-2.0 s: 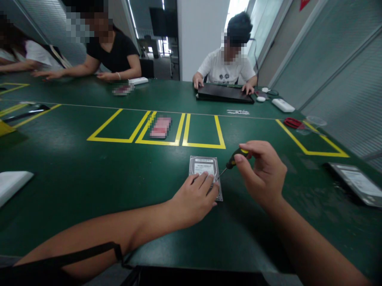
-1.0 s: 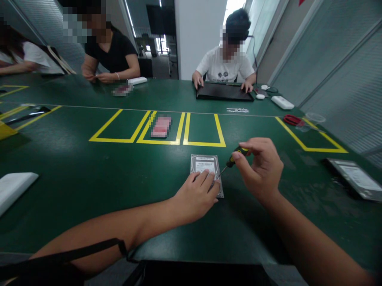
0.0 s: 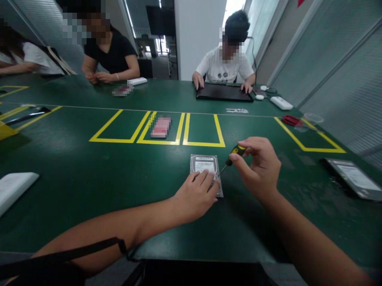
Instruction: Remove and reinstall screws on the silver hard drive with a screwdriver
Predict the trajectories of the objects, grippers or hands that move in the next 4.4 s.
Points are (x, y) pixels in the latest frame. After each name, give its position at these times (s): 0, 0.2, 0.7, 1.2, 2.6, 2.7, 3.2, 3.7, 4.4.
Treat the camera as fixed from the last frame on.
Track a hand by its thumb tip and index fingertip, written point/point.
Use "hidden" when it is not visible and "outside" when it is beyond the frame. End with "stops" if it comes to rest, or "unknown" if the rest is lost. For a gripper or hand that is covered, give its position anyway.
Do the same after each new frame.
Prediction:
black and yellow screwdriver: (231, 160) (231, 159) (230, 158) (231, 158) (256, 150) (248, 156) (235, 161) (234, 161) (234, 166)
right hand: (233, 155)/(238, 145) (235, 154)/(237, 145) (236, 154)/(235, 144) (236, 155)/(238, 139) (251, 154)/(253, 143) (246, 163)/(243, 152) (241, 173)/(232, 169) (243, 175)/(230, 168) (309, 163)/(309, 154)

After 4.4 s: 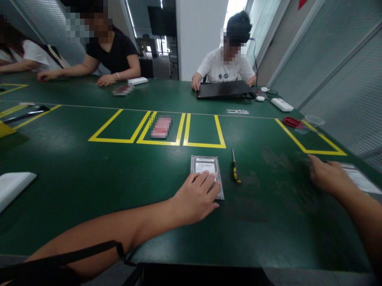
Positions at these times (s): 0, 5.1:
right hand: (310, 165)/(310, 156) (333, 171)/(337, 171)

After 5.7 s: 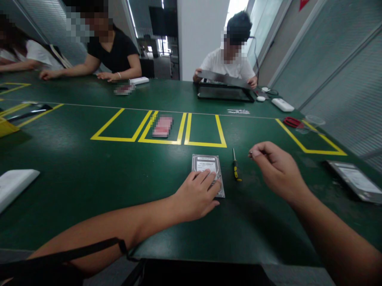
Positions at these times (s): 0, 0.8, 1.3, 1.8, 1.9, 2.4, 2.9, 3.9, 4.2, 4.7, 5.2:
black and yellow screwdriver: (236, 167) (236, 167) (236, 167) (236, 167) (236, 167) (238, 163) (238, 167) (245, 162) (245, 162) (247, 157) (252, 166)
small metal screw: (249, 154) (217, 173) (217, 177) hidden hidden hidden hidden hidden hidden hidden hidden
left hand: (218, 203)/(221, 183) (215, 177)/(214, 172) (215, 177)/(214, 176) (212, 174)/(210, 175) (210, 173)/(208, 173) (192, 174)/(192, 176) (191, 191)/(193, 192) (191, 194)/(193, 196) stops
right hand: (254, 152)/(252, 156) (219, 172)/(219, 179) (216, 175)/(216, 181) (219, 175)/(217, 178) (223, 173)/(222, 174) (230, 171)/(231, 166) (233, 171)/(237, 167) (242, 165)/(245, 162) (242, 164)/(243, 160) (247, 159)/(247, 155) (239, 153)/(236, 149)

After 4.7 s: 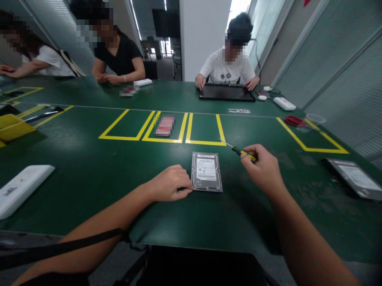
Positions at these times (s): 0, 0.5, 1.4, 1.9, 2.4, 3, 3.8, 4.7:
black and yellow screwdriver: (240, 152) (230, 150) (205, 165) (199, 170) (196, 170) (196, 170) (194, 176) (196, 174)
left hand: (190, 190)/(192, 193) (190, 190)/(191, 192) (191, 190)/(191, 189) (192, 192)/(191, 188) (192, 192)/(191, 189) (192, 191)/(191, 189) (192, 192)/(188, 190) (203, 192)/(188, 187)
right hand: (243, 155)/(244, 152) (231, 147)/(230, 144) (203, 163)/(210, 166) (197, 169)/(199, 167) (194, 168)/(197, 166) (195, 172)/(195, 167) (195, 169)/(187, 160) (198, 166)/(190, 158)

